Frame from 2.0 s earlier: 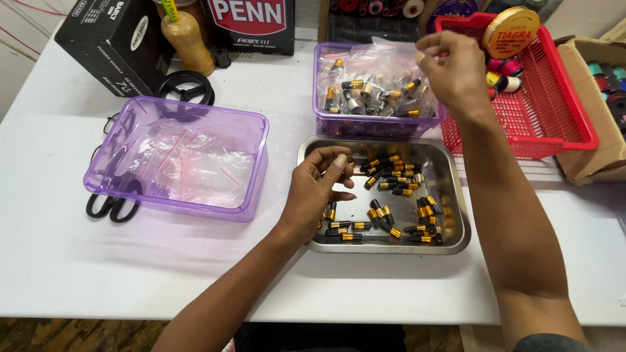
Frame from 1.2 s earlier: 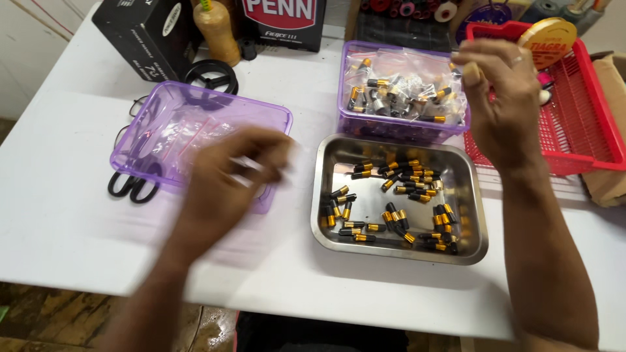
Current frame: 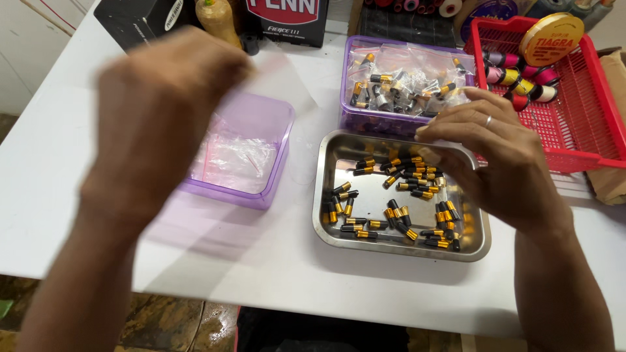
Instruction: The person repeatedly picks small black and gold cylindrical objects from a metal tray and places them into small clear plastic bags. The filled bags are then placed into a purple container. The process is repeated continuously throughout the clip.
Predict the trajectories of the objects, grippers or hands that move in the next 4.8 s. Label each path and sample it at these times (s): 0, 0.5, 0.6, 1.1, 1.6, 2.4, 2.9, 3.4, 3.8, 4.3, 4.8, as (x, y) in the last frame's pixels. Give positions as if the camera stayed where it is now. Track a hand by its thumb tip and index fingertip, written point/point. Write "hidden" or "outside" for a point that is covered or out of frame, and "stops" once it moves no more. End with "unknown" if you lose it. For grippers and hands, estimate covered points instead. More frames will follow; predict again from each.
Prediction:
larger clear plastic bag: (279, 83) (212, 81) (230, 146) (238, 157) (207, 133) (227, 145) (236, 156) stops
left hand: (248, 69)/(243, 68) (195, 69)/(183, 69) (199, 117)/(197, 117) (227, 166)/(229, 145) (181, 122)/(172, 121) (211, 137)/(223, 121) (167, 123)/(212, 101) (195, 138)/(189, 147) (204, 130)/(219, 114) (225, 138)/(226, 136) (212, 115)/(197, 115)
right hand: (422, 153)/(424, 141) (410, 161)/(405, 144) (400, 165)/(397, 153) (395, 183)/(391, 167) (391, 188)/(384, 172) (389, 195)/(383, 177) (390, 197)/(384, 183) (394, 203)/(380, 186) (392, 206)/(380, 187) (391, 207)/(380, 187) (395, 205)/(383, 186)

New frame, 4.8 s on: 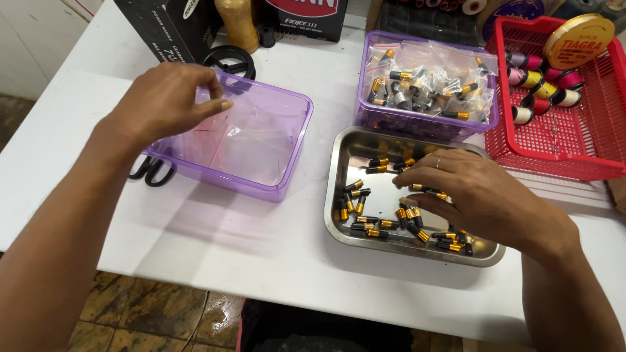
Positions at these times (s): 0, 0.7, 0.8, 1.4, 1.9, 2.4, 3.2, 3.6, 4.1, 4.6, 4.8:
small clear zip bag: (210, 113) (202, 104) (195, 100) (289, 129) (241, 130) (231, 143) (416, 146) (410, 162) (390, 163) (392, 159) (392, 151)
left hand: (228, 105)/(213, 104) (220, 102)/(207, 106) (214, 98)/(211, 100) (305, 107)/(296, 101) (258, 111)/(240, 112) (250, 126)/(247, 114) (420, 133)/(417, 127) (407, 152)/(403, 157) (384, 149)/(389, 147) (388, 140)/(410, 145) (399, 163)/(413, 146)
right hand: (411, 203)/(399, 184) (408, 204)/(396, 182) (409, 204)/(397, 183) (402, 187)/(395, 170) (408, 201)/(398, 181) (410, 208)/(398, 186) (428, 163)/(431, 151) (417, 170)/(425, 152) (396, 172)/(402, 158) (397, 158)/(386, 140) (409, 153)/(389, 141)

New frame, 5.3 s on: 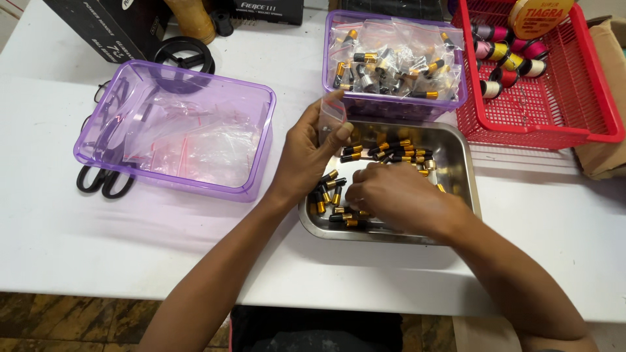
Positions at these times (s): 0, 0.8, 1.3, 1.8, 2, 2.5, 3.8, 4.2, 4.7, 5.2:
small clear zip bag: (332, 117) (330, 120) (353, 142) (361, 146) (359, 143) (358, 137) (363, 159) (363, 156) (425, 36) (406, 50)
black and gold cylinder: hidden hidden (384, 123) (365, 151) (360, 153) (355, 157) (364, 173) (363, 172) (418, 58) (408, 56)
left hand: (350, 126)/(339, 91) (345, 123)/(339, 95) (372, 157)/(366, 114) (377, 164)/(371, 121) (382, 173)/(369, 117) (371, 147)/(367, 133) (358, 139)/(356, 146) (355, 132)/(356, 140) (341, 167)/(352, 165) (182, 114)/(174, 104)
right hand: (359, 202)/(355, 207) (362, 166)/(355, 157) (398, 130)/(394, 114) (383, 134)/(380, 128) (370, 148)/(380, 141) (383, 126)/(385, 128) (366, 146)/(364, 146) (371, 146)/(369, 149) (432, 21)/(434, 14) (449, 22)/(454, 14)

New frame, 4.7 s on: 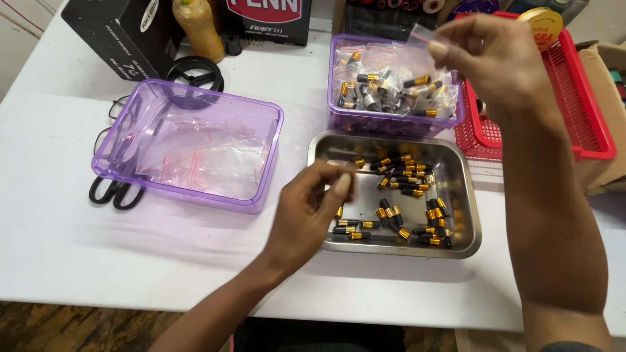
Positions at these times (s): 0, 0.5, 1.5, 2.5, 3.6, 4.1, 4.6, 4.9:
small clear zip bag: (423, 61) (405, 73) (405, 73) hidden hidden hidden hidden hidden
small clear zip bag: hidden hidden hidden (177, 137) (186, 115) (196, 141) (243, 133) (334, 155)
left hand: (346, 182)/(356, 180) (195, 131)/(187, 121) (165, 132)/(165, 131) (158, 146)/(141, 135) (169, 110)/(166, 101) (213, 129)/(193, 127) (258, 120)/(254, 117) (322, 154)/(330, 153)
right hand: (429, 48)/(431, 41) (445, 48)/(449, 40) (454, 107)/(456, 92) (412, 174)/(404, 158) (417, 185)/(406, 169) (418, 189)/(403, 177) (416, 194)/(405, 178) (398, 169)/(383, 129)

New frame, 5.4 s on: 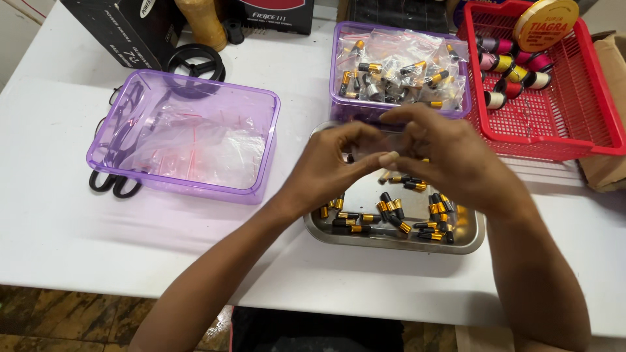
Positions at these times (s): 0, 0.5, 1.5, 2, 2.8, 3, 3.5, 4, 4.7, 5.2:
small clear zip bag: (370, 152) (363, 153) (364, 151) (362, 157) (365, 157) (362, 159) (362, 158) (361, 159) (377, 172) (376, 219)
black and gold cylinder: hidden hidden hidden hidden hidden hidden hidden (394, 146) (367, 189) (379, 217)
left hand: (393, 159)/(387, 145) (362, 146)/(363, 148) (363, 147)/(366, 134) (369, 161)/(354, 150) (382, 173)/(372, 130) (380, 175)/(376, 136) (383, 175)/(377, 134) (380, 179)/(374, 135) (374, 163)/(393, 166) (366, 158)/(373, 159)
right hand: (386, 168)/(382, 123) (372, 164)/(377, 153) (380, 160)/(372, 147) (376, 163)/(374, 167) (420, 163)/(412, 161) (406, 178)/(407, 171) (391, 200)/(394, 193) (401, 145)/(398, 128) (393, 162)/(396, 153) (403, 225)/(384, 205)

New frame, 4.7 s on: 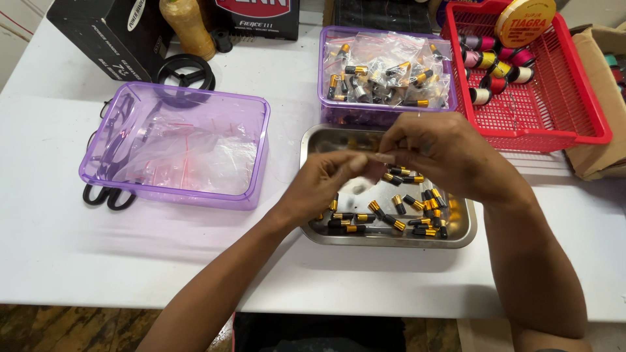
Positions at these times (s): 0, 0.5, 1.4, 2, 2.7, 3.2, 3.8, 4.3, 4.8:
small clear zip bag: (368, 171) (370, 217) (373, 168) (363, 152) (355, 155) (353, 159) (360, 164) (363, 167) (411, 27)
black and gold cylinder: (359, 188) (373, 215) (370, 182) (363, 163) (356, 170) (353, 172) (359, 175) (365, 179) (403, 47)
left hand: (365, 162)/(383, 164) (357, 158)/(364, 158) (362, 165)/(361, 150) (354, 149)/(351, 138) (343, 139)/(343, 139) (344, 141)/(345, 143) (351, 145)/(350, 146) (352, 148)/(351, 146) (353, 152)/(357, 145)
right hand: (384, 160)/(385, 152) (397, 222)/(378, 203) (384, 154)/(371, 151) (377, 144)/(379, 142) (368, 140)/(371, 142) (362, 150)/(365, 152) (354, 155)/(354, 156) (365, 155)/(364, 156) (427, 18)/outside

